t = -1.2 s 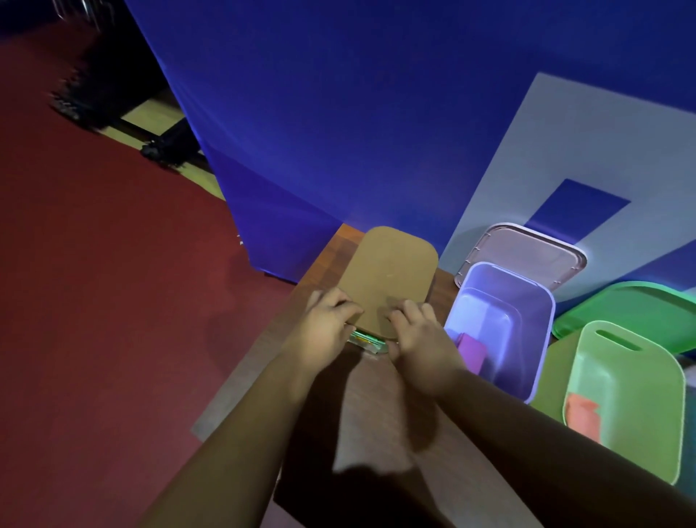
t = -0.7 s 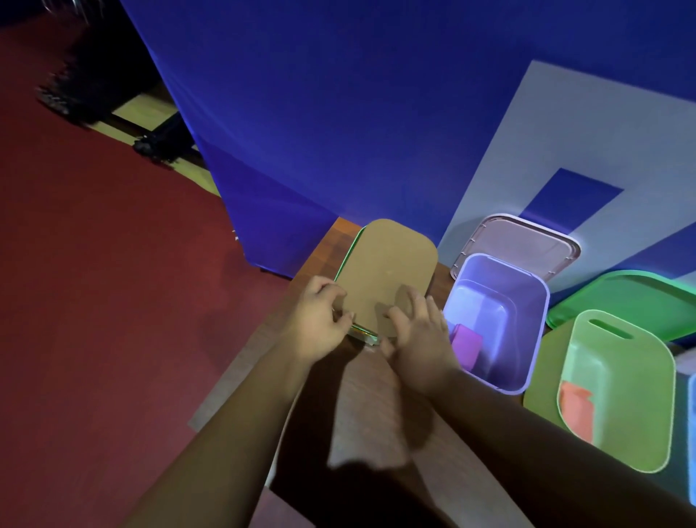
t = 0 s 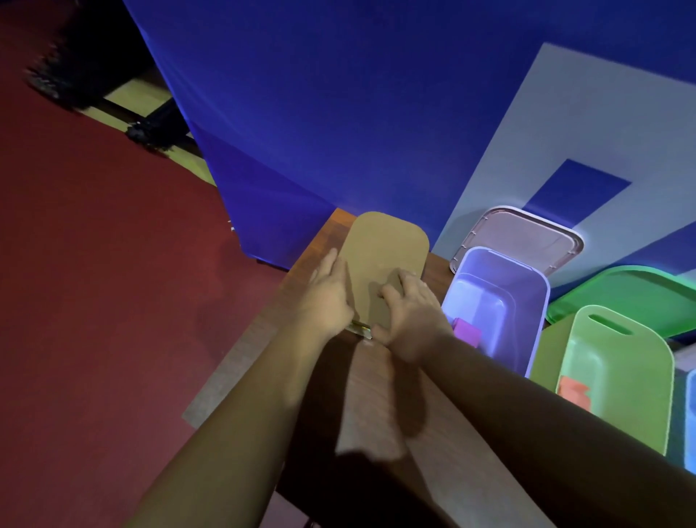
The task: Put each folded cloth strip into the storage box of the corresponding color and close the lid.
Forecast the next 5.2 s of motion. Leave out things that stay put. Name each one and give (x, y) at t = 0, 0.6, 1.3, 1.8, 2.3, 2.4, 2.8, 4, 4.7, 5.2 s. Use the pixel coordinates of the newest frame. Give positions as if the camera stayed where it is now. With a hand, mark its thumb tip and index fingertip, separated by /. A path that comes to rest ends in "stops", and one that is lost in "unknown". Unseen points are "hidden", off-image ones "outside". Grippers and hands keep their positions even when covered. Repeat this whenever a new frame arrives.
pale lilac lid: (519, 243) (519, 243) (533, 246) (508, 297) (490, 319) stops
green lid: (631, 298) (631, 298) (631, 298) (631, 298) (631, 298) (631, 298) (631, 298) (645, 358) (617, 380) (616, 387)
left hand: (341, 302)/(342, 257) (393, 266)/(391, 251) (496, 220)/(508, 225) (453, 324)/(469, 316) (431, 371)/(449, 359) (428, 371)/(448, 360) (549, 323)/(558, 314) (636, 407)/(644, 391) (588, 444)/(606, 419) (580, 444)/(606, 411)
right hand: (373, 329)/(384, 295) (443, 285)/(443, 272) (584, 257)/(575, 232) (550, 361)/(534, 342) (509, 407)/(499, 384) (507, 413)/(496, 383) (644, 344)/(637, 327) outside/(690, 404) (648, 475)/(634, 433) (634, 479)/(624, 438)

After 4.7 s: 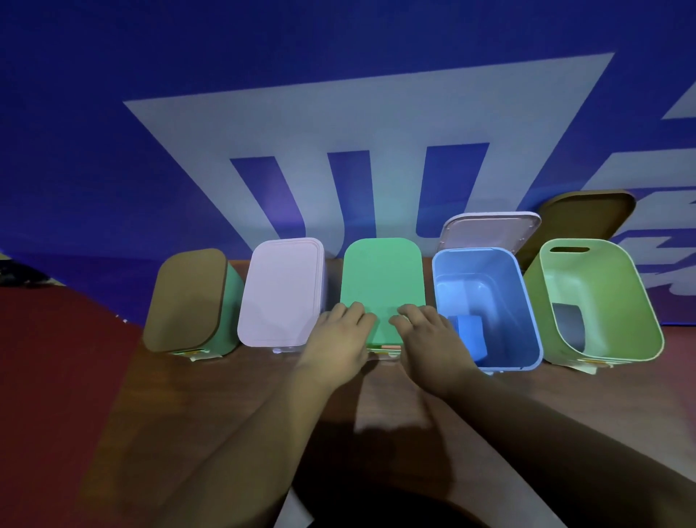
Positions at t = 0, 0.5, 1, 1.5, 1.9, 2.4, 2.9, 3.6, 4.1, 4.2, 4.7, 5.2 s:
pale lilac lid: (488, 232) (488, 232) (488, 232) (488, 232) (490, 219) (510, 235) (502, 306) (504, 306) (544, 304) stops
brown lid: (576, 220) (576, 220) (576, 220) (576, 220) (576, 220) (576, 220) (576, 220) (576, 220) (553, 219) (553, 219) (557, 227) (565, 284)
left hand: (361, 349)/(370, 323) (359, 352)/(368, 318) (351, 345)/(364, 310) (425, 252)/(423, 239) (462, 219)/(466, 203) (472, 232)/(480, 232) (484, 366)/(495, 340) (459, 361)/(477, 340) (564, 225)/(565, 207) (572, 212)/(576, 191) (578, 218)/(583, 215) (607, 336)/(612, 313)
right hand: (411, 347)/(396, 323) (409, 356)/(394, 330) (413, 339)/(391, 323) (474, 253)/(468, 244) (527, 224)/(517, 205) (549, 236)/(539, 233) (543, 375)/(529, 358) (535, 366)/(508, 348) (621, 231)/(616, 209) (630, 219)/(625, 190) (648, 205)/(639, 205) (662, 343)/(638, 320)

